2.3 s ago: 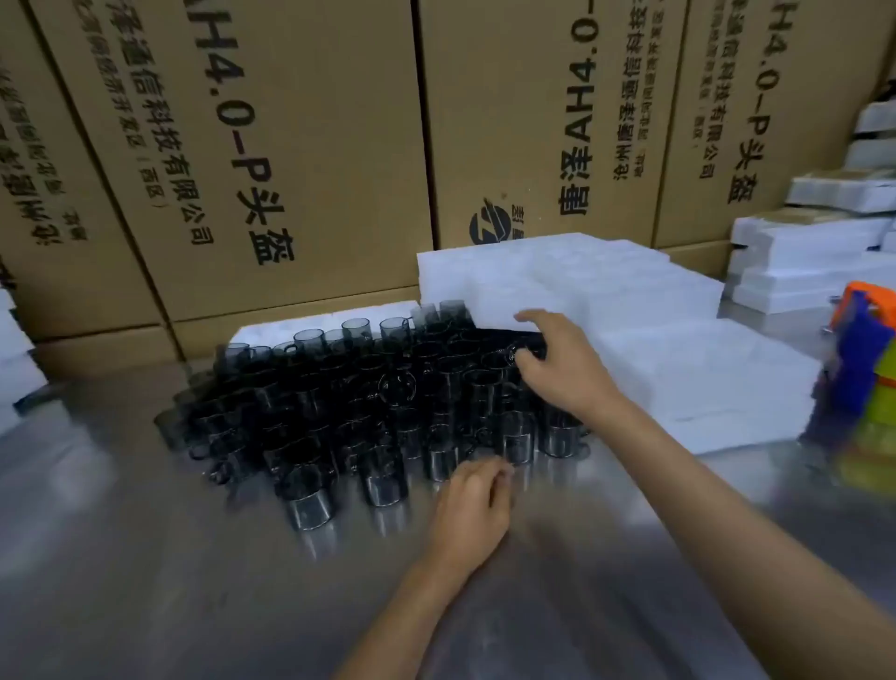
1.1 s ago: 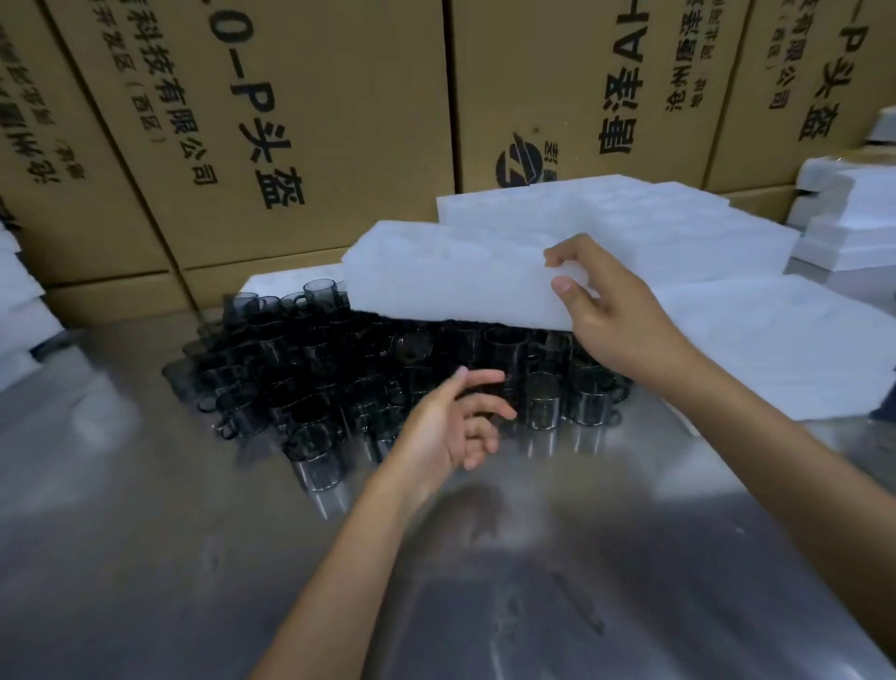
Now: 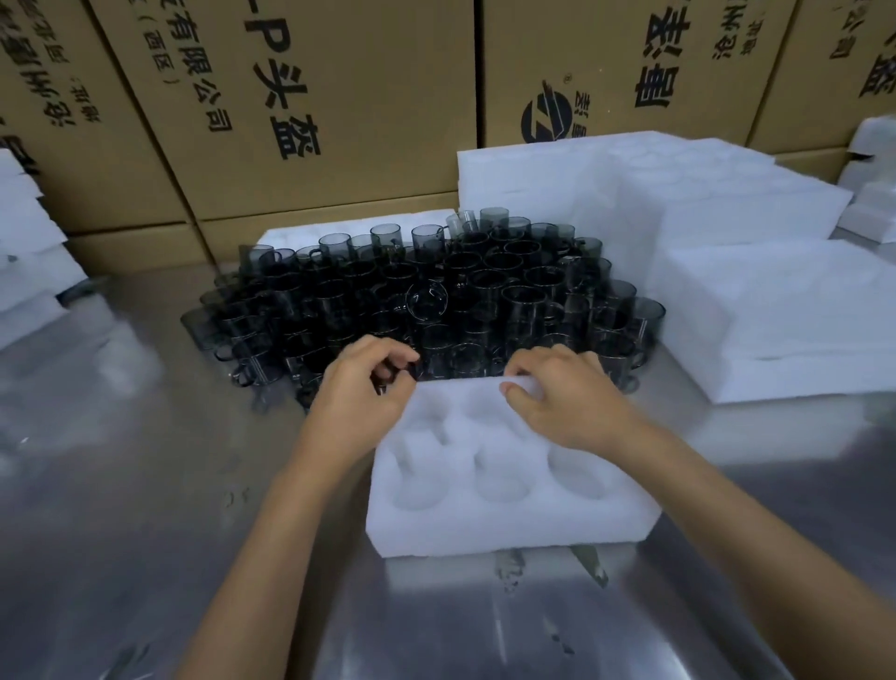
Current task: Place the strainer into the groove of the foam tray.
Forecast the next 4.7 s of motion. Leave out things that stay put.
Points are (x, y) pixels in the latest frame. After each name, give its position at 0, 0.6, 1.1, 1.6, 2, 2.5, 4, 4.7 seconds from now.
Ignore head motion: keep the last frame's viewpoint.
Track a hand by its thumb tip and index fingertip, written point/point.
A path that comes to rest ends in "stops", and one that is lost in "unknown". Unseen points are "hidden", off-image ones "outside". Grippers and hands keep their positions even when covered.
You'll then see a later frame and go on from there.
white foam tray: (507, 465) (489, 450) stops
smoky glass strainer cup: hidden (382, 348) (420, 324) (417, 342) (398, 376) (406, 392) (398, 393) (414, 380)
smoky glass strainer cup: hidden hidden hidden hidden hidden hidden (325, 399) (434, 360)
left hand: (403, 375)/(418, 360) (367, 372)/(377, 359) (414, 361)/(410, 342) (416, 379)/(402, 309) (420, 411)/(419, 344) (402, 402)/(411, 369) (337, 402)/(315, 399) (405, 366)/(404, 351)
right hand: (503, 378)/(510, 385) (485, 366)/(495, 376) (453, 300)/(444, 298) (451, 341)/(452, 352) (422, 392)/(435, 381) (427, 420)/(423, 381) (411, 410)/(413, 377) (453, 345)/(435, 309)

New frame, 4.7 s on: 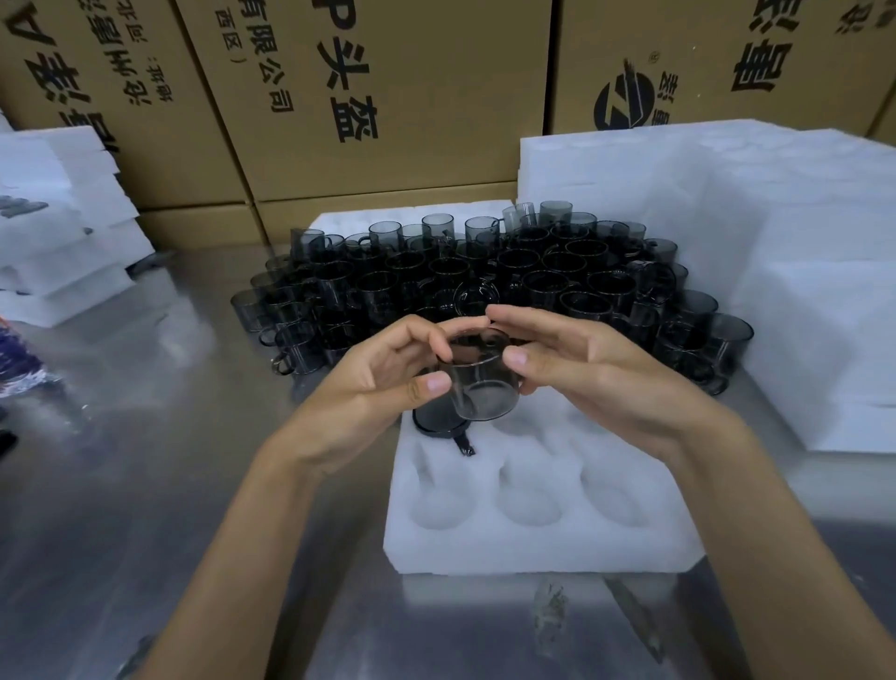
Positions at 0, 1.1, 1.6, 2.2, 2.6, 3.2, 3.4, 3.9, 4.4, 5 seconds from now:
smoky glass strainer cup: (482, 376) (512, 366) (517, 401) (522, 411) stops
smoky glass strainer cup: hidden hidden hidden hidden (618, 346) (504, 324) (485, 334) (516, 338) (602, 391) (593, 404)
left hand: (448, 379)/(448, 361) (508, 410)/(510, 313) (515, 429)/(520, 341) (508, 409)/(514, 364) (502, 401)/(516, 372) (507, 378)/(474, 305) (497, 367)/(460, 312) (508, 378)/(491, 311) (597, 419)/(586, 350) (596, 414)/(582, 362)
right hand: (504, 361)/(486, 315) (544, 340)/(536, 347) (538, 375)/(538, 388) (542, 383)/(534, 369) (592, 346)/(599, 307) (520, 362)/(520, 353) (509, 368)/(500, 348) (538, 328)/(530, 311) (622, 359)/(614, 358) (611, 384)/(609, 382)

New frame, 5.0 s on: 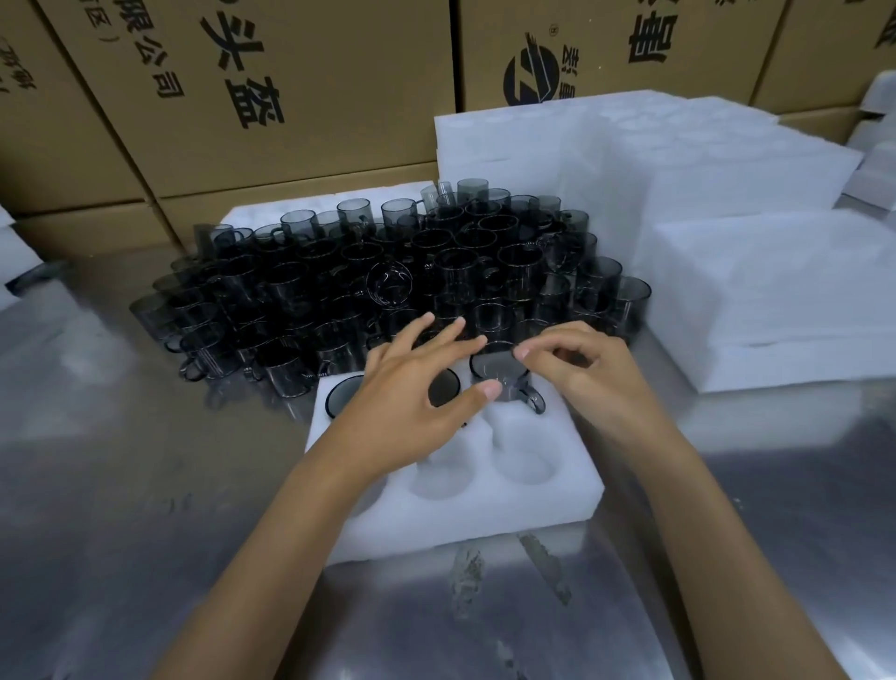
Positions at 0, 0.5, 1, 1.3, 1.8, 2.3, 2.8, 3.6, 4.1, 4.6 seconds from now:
smoky glass strainer cup: hidden hidden (521, 273) (511, 270) (442, 332) (510, 439) (519, 459) (498, 457) stops
smoky glass strainer cup: (389, 283) (389, 283) (389, 283) (389, 283) (389, 283) (389, 283) (389, 283) (382, 284) (364, 277) (394, 343)
left hand: (498, 382)/(489, 334) (478, 385)/(488, 348) (459, 376)/(484, 347) (422, 340)/(429, 291) (411, 327)/(428, 301) (479, 401)/(518, 377) (512, 440)/(509, 355) (395, 380)/(431, 357) (329, 317)/(305, 274) (380, 316)/(390, 301)
right hand: (516, 352)/(513, 351) (520, 353)/(526, 336) (512, 290)/(520, 269) (512, 300)/(524, 293) (436, 371)/(457, 283) (480, 466)/(526, 393) (529, 422)/(518, 389) (402, 305)/(390, 284) (383, 300)/(383, 289) (395, 375)/(408, 294)

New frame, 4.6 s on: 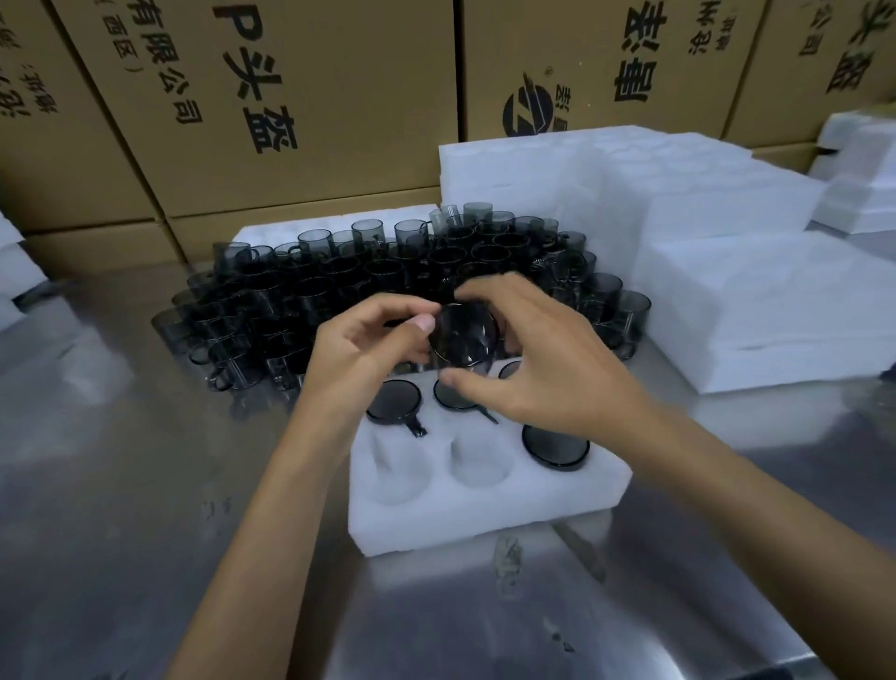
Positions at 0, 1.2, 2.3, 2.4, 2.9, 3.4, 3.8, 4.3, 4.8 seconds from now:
smoky glass strainer cup: (456, 394) (456, 394) (456, 394) (456, 394) (456, 394) (456, 394) (456, 394) (462, 386) (468, 379)
smoky glass strainer cup: (511, 372) (511, 372) (511, 372) (511, 372) (511, 372) (511, 372) (511, 372) (511, 372) (531, 376)
smoky glass strainer cup: (463, 338) (480, 452) (452, 448) (452, 448) (452, 448) (452, 448) (452, 448) (452, 448) (475, 450)
smoky glass strainer cup: hidden (481, 284) (440, 276) (419, 290) (421, 333) (405, 437) (394, 461) (397, 471) (397, 455)
left hand: (427, 321)/(435, 307) (465, 434)/(439, 363) (391, 322)/(383, 294) (407, 327)/(386, 280) (450, 373)/(416, 324) (390, 381)/(391, 392) (372, 438)/(373, 411) (379, 454)/(376, 391) (399, 451)/(384, 408)
right hand: (444, 373)/(453, 301) (476, 415)/(472, 361) (434, 308)/(446, 298) (429, 323)/(433, 311) (432, 375)/(420, 292) (407, 475)/(382, 394) (391, 492)/(366, 425) (398, 466)/(385, 403) (554, 386)/(579, 406)

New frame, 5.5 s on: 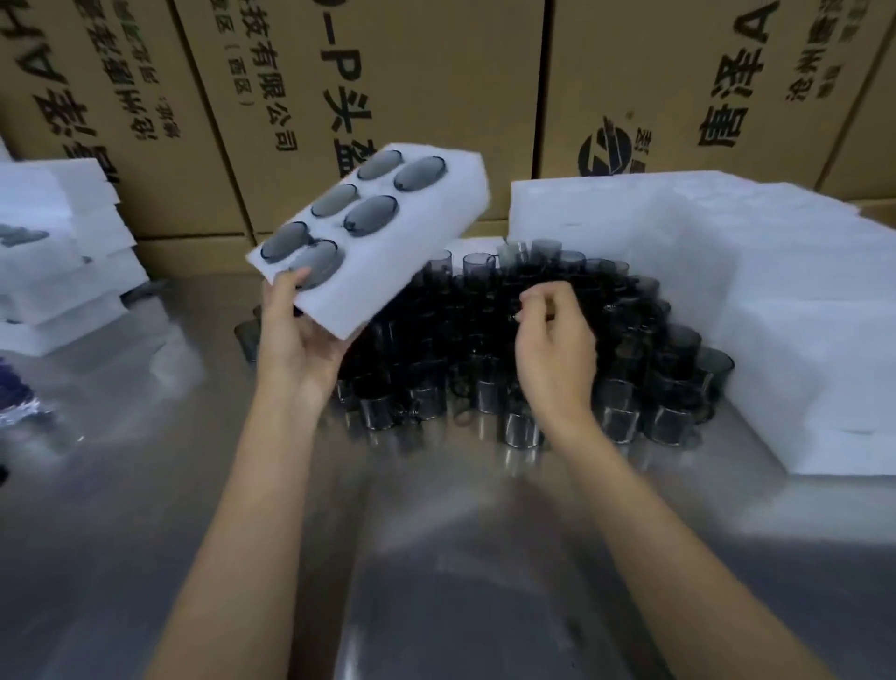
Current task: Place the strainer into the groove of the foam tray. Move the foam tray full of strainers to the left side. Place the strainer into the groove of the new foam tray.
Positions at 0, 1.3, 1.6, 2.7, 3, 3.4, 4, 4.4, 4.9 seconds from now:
white foam tray: (370, 231) (241, 277) stops
white foam tray: (823, 367) (823, 367) (823, 367) outside (606, 308) (521, 433) (607, 507) (585, 513) (585, 513)
smoky glass strainer cup: (284, 241) (213, 278) stops
smoky glass strainer cup: (335, 200) hidden (227, 270) stops
smoky glass strainer cup: (379, 164) (243, 249) (240, 258) stops
smoky glass strainer cup: (420, 174) (275, 248) (274, 256) stops
smoky glass strainer cup: (370, 215) hidden (264, 267) stops
smoky glass strainer cup: (316, 262) hidden (252, 281) stops
left hand: (318, 270)/(317, 258) (269, 262)/(258, 259) (359, 241)/(327, 234) (654, 265)/(654, 275) (448, 248)/(490, 270) (405, 343)/(430, 361) (484, 441)/(497, 440) (473, 427)/(487, 433) (484, 415)/(489, 414)
right hand: (537, 296)/(519, 302) (430, 269)/(420, 273) (432, 283)/(425, 291) (733, 330)/(713, 269) (665, 375)/(572, 320) (650, 428)/(637, 447) (677, 396)/(653, 405) (592, 392)/(603, 398) (648, 389)/(625, 384)

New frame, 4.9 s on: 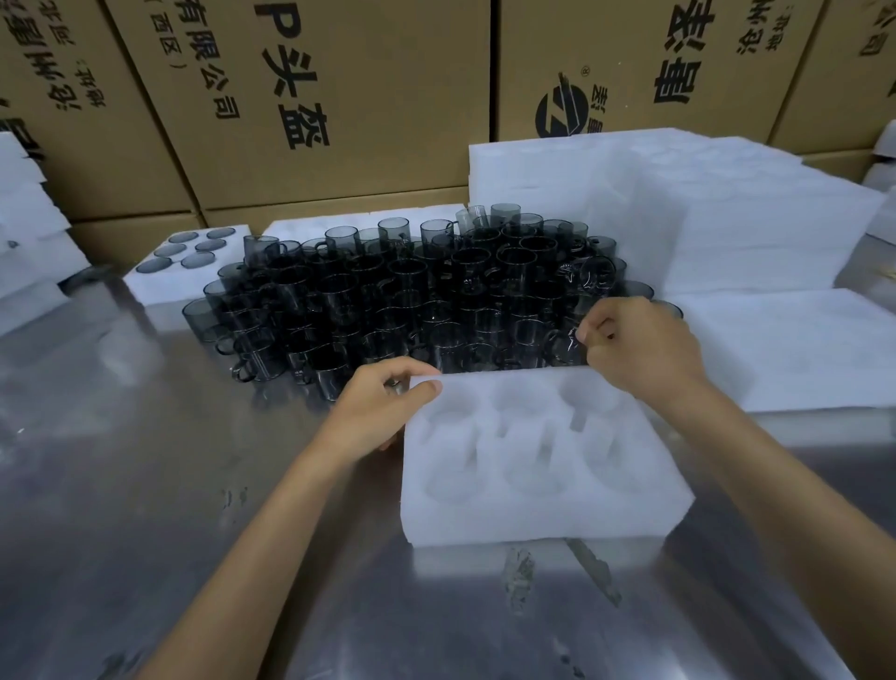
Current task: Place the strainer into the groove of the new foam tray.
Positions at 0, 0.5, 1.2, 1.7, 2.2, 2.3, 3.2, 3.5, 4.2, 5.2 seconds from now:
smoky glass strainer cup: (571, 344) (546, 329) (426, 387) (434, 405) (447, 402) stops
smoky glass strainer cup: hidden hidden (629, 379) (629, 379) (634, 380) (635, 378) (477, 349) (477, 332) (530, 373) (516, 401)
left hand: (438, 378)/(444, 377) (432, 373)/(441, 374) (416, 359)/(431, 352) (428, 391)/(435, 382) (423, 374)/(434, 378) (423, 372)/(436, 378) (503, 382)/(476, 283) (513, 370)/(438, 324) (504, 414)/(503, 408) (501, 420)/(497, 379)
right hand: (599, 343)/(576, 339) (557, 326)/(550, 327) (455, 397)/(449, 399) (446, 422)/(431, 413) (661, 379)/(628, 384) (659, 377)/(630, 386) (529, 340)/(493, 344) (487, 372)/(513, 297) (503, 403)/(498, 346) (518, 366)/(505, 357)

